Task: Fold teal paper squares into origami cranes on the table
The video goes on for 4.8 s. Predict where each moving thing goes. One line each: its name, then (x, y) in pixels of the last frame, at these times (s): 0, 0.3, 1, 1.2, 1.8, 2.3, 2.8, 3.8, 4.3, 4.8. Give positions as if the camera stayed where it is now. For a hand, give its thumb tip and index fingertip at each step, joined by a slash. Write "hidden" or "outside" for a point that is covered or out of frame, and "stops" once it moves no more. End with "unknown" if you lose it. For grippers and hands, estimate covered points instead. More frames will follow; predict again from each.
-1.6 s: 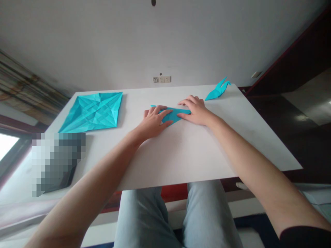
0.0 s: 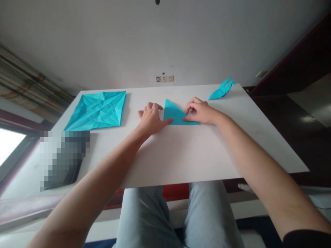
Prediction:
partly folded teal origami paper: (176, 115) (174, 111) (177, 105) (180, 91) (191, 94) (186, 108) (182, 103) (178, 100) (169, 100) (176, 108)
left hand: (170, 119)/(163, 112) (170, 117)/(163, 113) (174, 107)/(168, 107) (170, 96)/(167, 104) (171, 97)/(175, 102) (171, 97)/(175, 102) (168, 94)/(173, 106) (176, 103)/(178, 98) (169, 106)/(170, 105) (163, 108)/(168, 112)
right hand: (182, 120)/(187, 115) (181, 116)/(187, 112) (182, 106)/(181, 105) (182, 101)/(184, 99) (180, 109)/(177, 101) (179, 113)/(176, 101) (176, 111)/(172, 105) (170, 121)/(169, 102) (181, 106)/(174, 104) (183, 104)/(181, 96)

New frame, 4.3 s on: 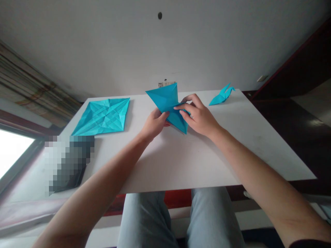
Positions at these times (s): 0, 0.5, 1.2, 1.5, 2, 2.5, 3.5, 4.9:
partly folded teal origami paper: (170, 106) (177, 114) (177, 105) (174, 109) (175, 114) (174, 113) (175, 116) (174, 113)
left hand: (170, 112)/(171, 111) (165, 114)/(170, 117) (162, 101)/(166, 103) (170, 108)/(159, 104) (171, 98)/(168, 106) (169, 96)/(166, 106) (168, 102)/(165, 106) (171, 110)/(167, 104)
right hand: (181, 112)/(175, 110) (184, 110)/(181, 102) (190, 106)/(184, 99) (186, 107)/(180, 102) (180, 111)/(181, 96) (179, 109)/(184, 111) (182, 105)/(186, 115) (181, 112)/(181, 99)

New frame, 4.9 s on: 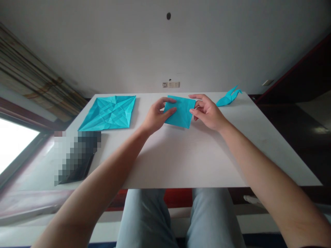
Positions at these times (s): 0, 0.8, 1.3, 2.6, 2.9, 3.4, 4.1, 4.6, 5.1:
partly folded teal origami paper: (179, 112) (175, 115) (175, 123) (184, 127) stops
left hand: (177, 110)/(174, 103) (173, 109)/(168, 101) (174, 118)/(171, 111) (183, 141)/(183, 122) (182, 136)/(181, 122) (184, 137)/(185, 119) (187, 141)/(187, 127) (184, 136)/(183, 120) (184, 140)/(185, 122)
right hand: (187, 112)/(188, 99) (190, 112)/(186, 108) (190, 123)/(184, 122) (188, 123)/(186, 121) (185, 122)/(182, 118) (186, 121)/(183, 118) (194, 125)/(193, 122) (184, 128)/(183, 116) (181, 137)/(179, 115)

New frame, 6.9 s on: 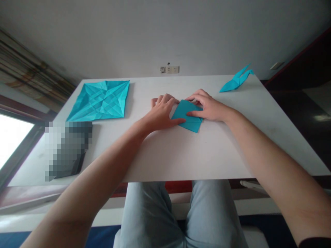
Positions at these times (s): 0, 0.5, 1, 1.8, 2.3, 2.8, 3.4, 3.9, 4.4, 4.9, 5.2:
partly folded teal origami paper: (188, 116) (188, 115) (188, 116) (188, 118) (188, 118) (186, 122) (185, 122) (185, 123) (186, 123) (185, 117) (184, 116)
left hand: (182, 121)/(178, 103) (180, 116)/(181, 106) (180, 116)/(182, 109) (179, 115)/(180, 112) (178, 115)/(177, 114) (179, 114)/(177, 113) (177, 123)/(174, 113) (181, 119)/(179, 107) (186, 129)/(182, 107) (180, 121)/(184, 109) (180, 119)/(185, 116)
right hand: (187, 116)/(184, 103) (186, 112)/(194, 108) (191, 109)/(192, 105) (194, 116)/(192, 113) (191, 114)/(193, 114) (191, 119)/(188, 115) (189, 120)/(182, 114) (190, 125)/(185, 118) (187, 123)/(181, 106) (192, 127)/(183, 108) (190, 118)/(190, 115)

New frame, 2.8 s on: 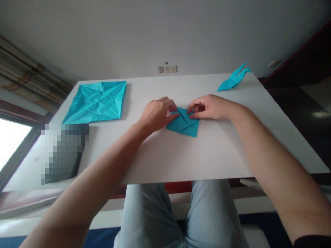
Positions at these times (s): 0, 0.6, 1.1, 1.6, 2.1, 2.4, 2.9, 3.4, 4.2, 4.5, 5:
partly folded teal origami paper: (184, 122) (183, 122) (183, 122) (184, 122) (183, 117) (182, 115) (182, 116) (180, 112) stops
left hand: (176, 114)/(174, 112) (175, 123)/(172, 113) (179, 119)/(177, 107) (184, 129)/(180, 107) (178, 121)/(182, 108) (178, 119)/(183, 116) (180, 130)/(182, 124) (182, 120)/(179, 122) (178, 116)/(178, 111) (179, 117)/(180, 109) (177, 120)/(178, 108)
right hand: (189, 119)/(186, 115) (187, 120)/(180, 114) (188, 125)/(182, 118) (185, 123)/(179, 106) (190, 127)/(181, 108) (188, 118)/(188, 114) (186, 130)/(188, 119) (184, 122)/(187, 119) (184, 119)/(187, 113) (182, 120)/(185, 110) (190, 117)/(189, 108)

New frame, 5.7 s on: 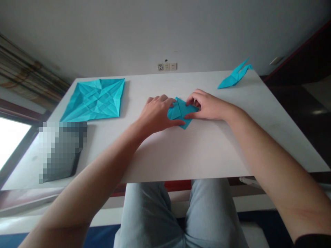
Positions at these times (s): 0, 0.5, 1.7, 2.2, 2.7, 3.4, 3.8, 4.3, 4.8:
partly folded teal origami paper: (182, 112) (180, 111) (180, 110) (184, 109) (184, 110) (183, 107) (185, 102) stops
left hand: (181, 122)/(176, 104) (170, 111)/(173, 102) (175, 118)/(172, 100) (174, 117)/(171, 110) (173, 118)/(172, 114) (177, 121)/(173, 113) (172, 109)/(174, 110) (176, 112)/(177, 110) (173, 118)/(177, 104)
right hand: (185, 120)/(187, 107) (189, 112)/(185, 101) (187, 108)/(192, 106) (190, 120)/(188, 112) unknown

